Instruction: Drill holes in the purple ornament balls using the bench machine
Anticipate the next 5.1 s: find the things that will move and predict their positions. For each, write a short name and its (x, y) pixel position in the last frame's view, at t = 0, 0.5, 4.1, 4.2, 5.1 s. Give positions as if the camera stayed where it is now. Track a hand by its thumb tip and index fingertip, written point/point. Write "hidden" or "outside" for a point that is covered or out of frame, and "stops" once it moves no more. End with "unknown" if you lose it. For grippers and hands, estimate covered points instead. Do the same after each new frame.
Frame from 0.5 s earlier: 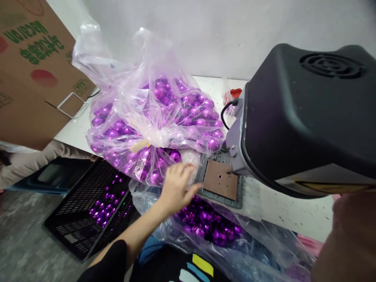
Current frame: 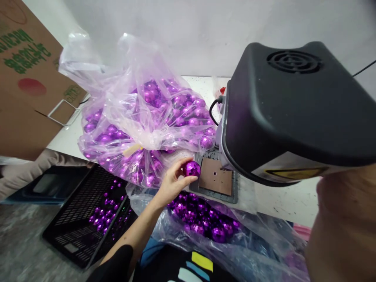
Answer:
purple ornament ball: (192, 169) (199, 174) hidden hidden hidden
left hand: (197, 176)/(193, 158) (195, 168)/(199, 166) (176, 156)/(176, 148) (176, 151)/(173, 145) (193, 166)/(202, 162)

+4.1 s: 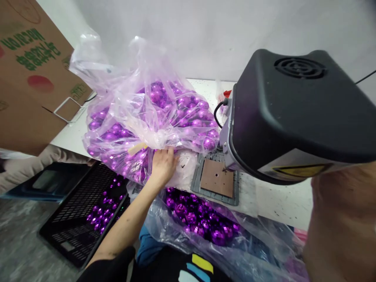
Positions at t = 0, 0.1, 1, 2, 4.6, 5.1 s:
purple ornament ball: hidden hidden (200, 171) (219, 173) (220, 174) (200, 213)
left hand: (179, 156)/(179, 148) (178, 151)/(176, 145) (197, 165)/(204, 163) (219, 180)/(221, 166) (228, 182)/(224, 168) (205, 224)/(211, 205)

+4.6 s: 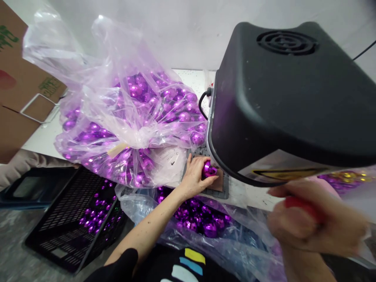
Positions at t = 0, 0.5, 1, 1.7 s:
purple ornament ball: (209, 169) (190, 211) hidden hidden
purple ornament ball: hidden (161, 154) (161, 151) (188, 173)
left hand: (217, 177)/(213, 163) (195, 222)/(201, 202) (159, 155)/(169, 148) (197, 180)/(190, 160)

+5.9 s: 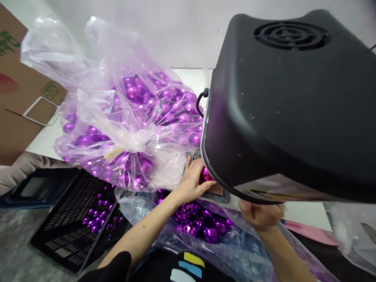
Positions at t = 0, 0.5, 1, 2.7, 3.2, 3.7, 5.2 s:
purple ornament ball: (207, 174) (207, 174) (193, 210) hidden hidden hidden hidden
knotted clear plastic bag of purple balls: (129, 125) (129, 125) (129, 125) hidden (119, 132) (115, 130) (118, 128)
left hand: (217, 182)/(214, 164) (213, 184)/(210, 166) (199, 228)/(196, 200) unknown

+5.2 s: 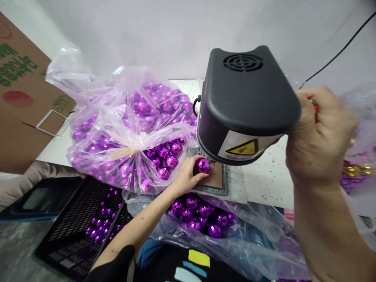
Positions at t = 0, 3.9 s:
left hand: (206, 172)/(204, 159) (181, 161)/(183, 150)
right hand: (301, 93)/(272, 105) (291, 101)/(277, 98)

